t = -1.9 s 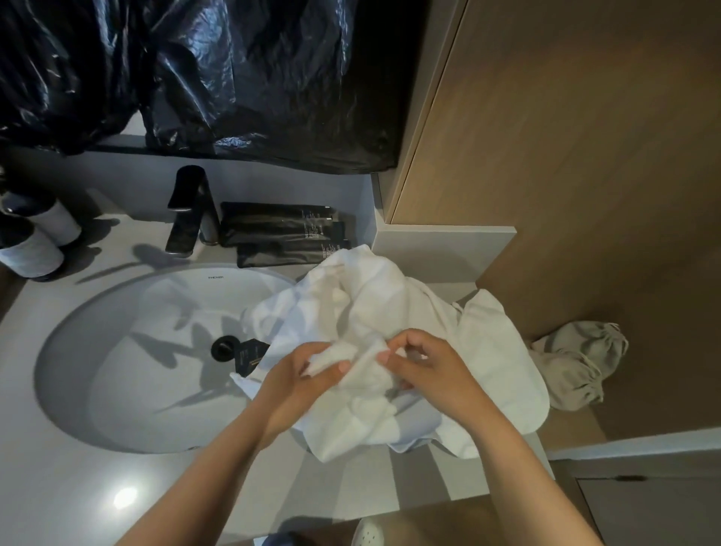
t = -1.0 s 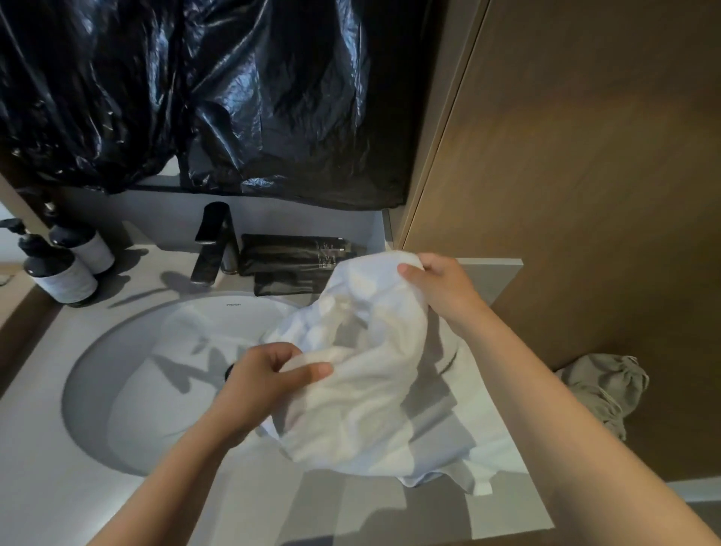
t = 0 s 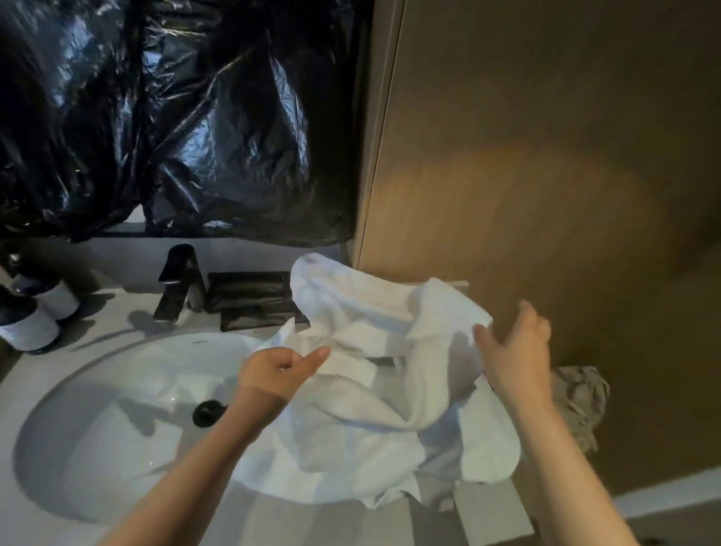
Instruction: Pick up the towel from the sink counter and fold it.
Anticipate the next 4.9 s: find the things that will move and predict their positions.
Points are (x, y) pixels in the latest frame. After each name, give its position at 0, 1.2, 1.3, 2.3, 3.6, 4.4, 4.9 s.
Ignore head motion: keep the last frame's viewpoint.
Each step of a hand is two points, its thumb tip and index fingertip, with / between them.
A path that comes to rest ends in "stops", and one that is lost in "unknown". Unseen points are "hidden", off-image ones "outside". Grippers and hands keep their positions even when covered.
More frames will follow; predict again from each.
white towel: (383, 366) (383, 391) (381, 391) (408, 294) (452, 195) (441, 175) (418, 179)
left hand: (326, 349)/(304, 380) (320, 391)/(322, 368) (321, 384)/(328, 374) (292, 124)/(297, 126) outside outside outside
right hand: (472, 326)/(510, 305) (363, 381)/(355, 367) (357, 386)/(348, 383) (508, 146)/(510, 173) (598, 50)/(619, 87) outside (565, 49)/(588, 101)

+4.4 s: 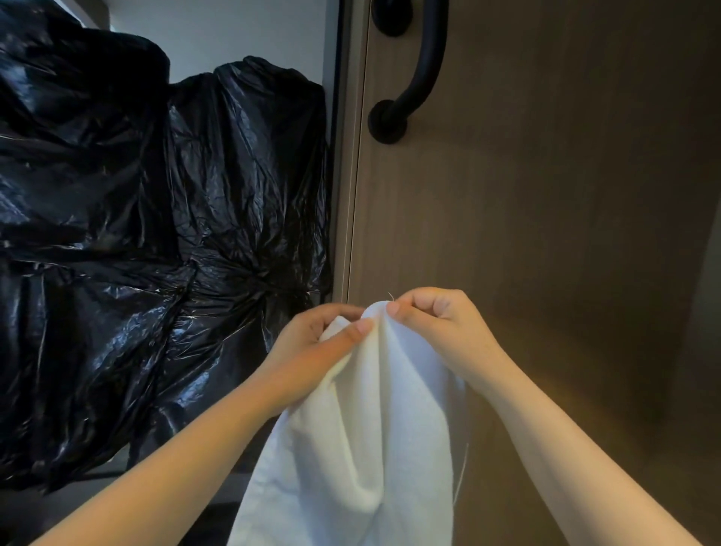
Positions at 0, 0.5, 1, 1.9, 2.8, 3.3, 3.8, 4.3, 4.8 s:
white towel: (366, 439) (357, 433) (384, 435) (388, 469) (378, 449) (361, 469) (383, 506) (396, 520) outside
left hand: (369, 321)/(375, 320) (314, 290)/(303, 298) (290, 287)/(282, 298) (383, 345)/(386, 356) (315, 298)/(310, 307) (299, 324)/(305, 323) (383, 393)/(384, 404) (382, 369)/(386, 382) (359, 520)/(364, 520)
right hand: (388, 303)/(388, 323) (431, 347)/(451, 376) (448, 329)/(462, 343) (388, 338)/(392, 354) (451, 339)/(470, 360) (438, 356)/(463, 384) (407, 394)/(424, 414) (454, 394)/(452, 404) (451, 540)/outside

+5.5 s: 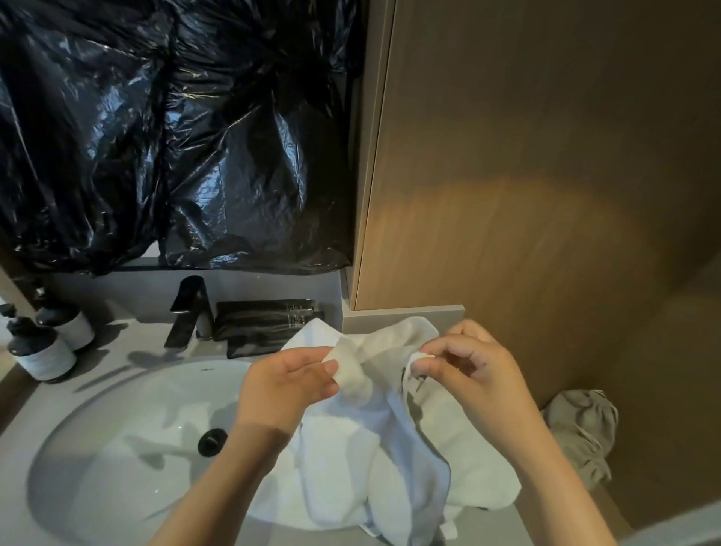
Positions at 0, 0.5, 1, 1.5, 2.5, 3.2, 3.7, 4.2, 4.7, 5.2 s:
white towel: (366, 422) (359, 430) (351, 432) (351, 434) (319, 323) (386, 269) (412, 193) (410, 214) (379, 299) (386, 350)
left hand: (332, 364)/(338, 355) (353, 363)/(367, 352) (354, 366)/(368, 350) (356, 369)/(371, 358) (258, 147)/(280, 145) (243, 103)/(258, 101) (240, 2)/outside outside (409, 195)/(417, 188) (410, 278)/(406, 257)
right hand: (414, 360)/(414, 367) (379, 367)/(375, 374) (372, 361)/(372, 366) (369, 362)/(366, 366) (421, 271)/(438, 308) (538, 156)/(547, 183) (611, 28)/(622, 11) (604, 65)/(611, 81) (456, 215)/(453, 198) (428, 274)/(426, 288)

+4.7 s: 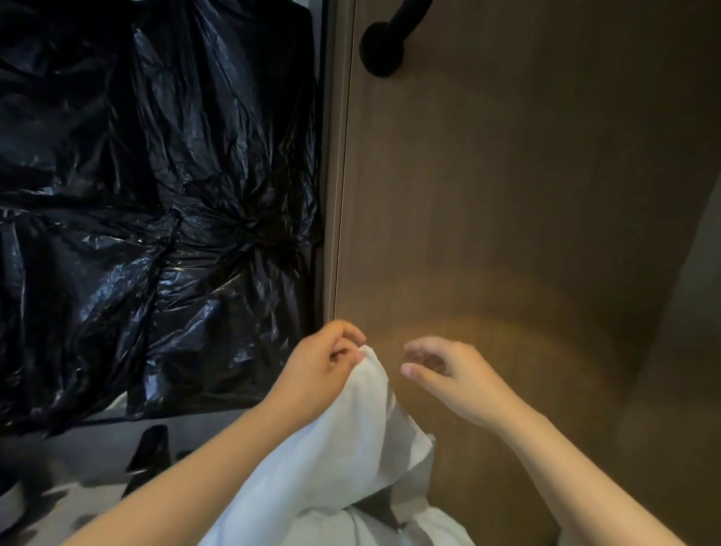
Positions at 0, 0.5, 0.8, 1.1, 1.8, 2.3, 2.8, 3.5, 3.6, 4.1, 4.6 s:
white towel: (338, 450) (346, 507) (344, 506) (347, 506) (371, 435) (409, 415) (390, 373) (402, 349) (400, 346) (402, 358) (400, 522)
left hand: (359, 351)/(364, 345) (365, 425)/(360, 406) (349, 438)/(350, 432) (358, 436)/(360, 437) (332, 397)/(305, 423) (316, 363)/(299, 384) (285, 283)/(255, 310) (295, 219)/(275, 240) (295, 215)/(277, 236) (306, 227)/(298, 244) (340, 397)/(335, 404)
right hand: (399, 365)/(396, 349) (381, 419)/(381, 434) (377, 418)/(377, 434) (377, 415)/(375, 427) (456, 295)/(450, 297) (500, 261)/(494, 265) (531, 253)/(523, 260) (558, 229)/(549, 242) (558, 229)/(550, 240) (566, 251)/(559, 258) (516, 427)/(517, 439)

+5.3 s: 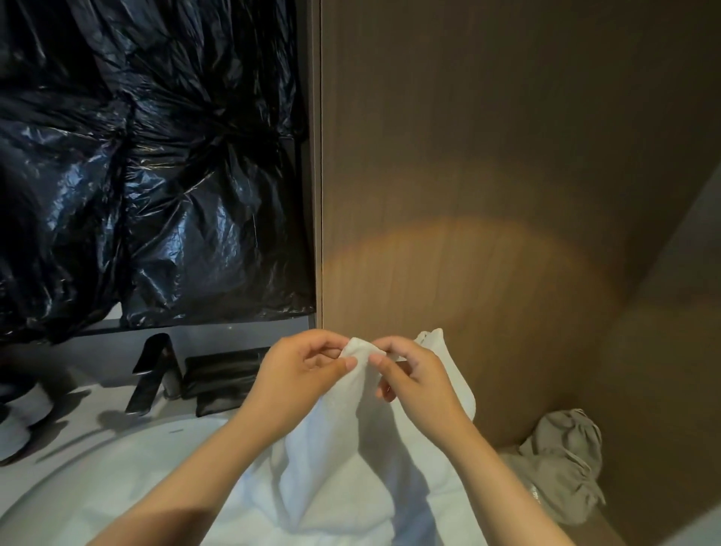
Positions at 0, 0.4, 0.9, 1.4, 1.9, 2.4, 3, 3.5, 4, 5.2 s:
white towel: (360, 439) (353, 443) (351, 445) (359, 442) (381, 402) (411, 313) (395, 289) (369, 251) (367, 289) (371, 369)
left hand: (356, 358)/(357, 348) (337, 387)/(328, 375) (343, 386)/(342, 381) (348, 410)/(343, 416) (337, 394)/(327, 411) (318, 332)/(305, 352) (252, 211)/(241, 228) (224, 134)/(223, 149) (224, 128)/(223, 141) (259, 227)/(260, 232)
right hand: (372, 353)/(361, 354) (368, 353)/(358, 355) (360, 352)/(360, 372) (374, 335)/(366, 349) (421, 246)/(414, 275) (499, 133)/(479, 161) (540, 122)/(521, 136) (527, 124)/(503, 144) (542, 131)/(525, 163) (511, 251)/(507, 269)

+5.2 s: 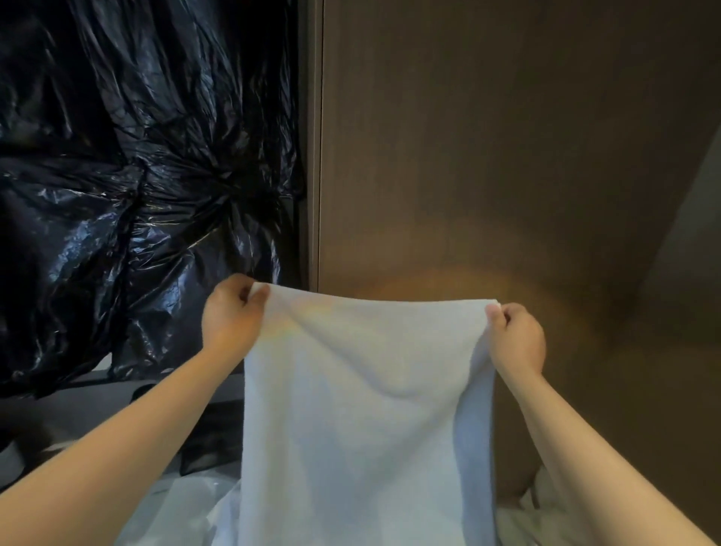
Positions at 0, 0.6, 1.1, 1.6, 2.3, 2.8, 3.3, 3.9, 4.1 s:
white towel: (366, 422) (372, 438) (350, 478) (348, 490) (344, 486) (337, 481) (330, 489) (332, 482) (336, 473)
left hand: (260, 281)/(260, 286) (283, 325)/(284, 329) (327, 410)/(331, 413) (329, 430)/(340, 419) (325, 422)/(337, 410) (313, 401)/(323, 393) (321, 415)/(335, 402) (316, 412)/(319, 382) (289, 382)/(288, 355)
right hand: (497, 303)/(494, 319) (468, 336)/(464, 353) (375, 420)/(370, 423) (364, 431)/(365, 420) (355, 424)/(356, 432) (345, 423)/(347, 430) (342, 417)/(341, 422) (346, 411)/(336, 413) (375, 416)/(378, 427)

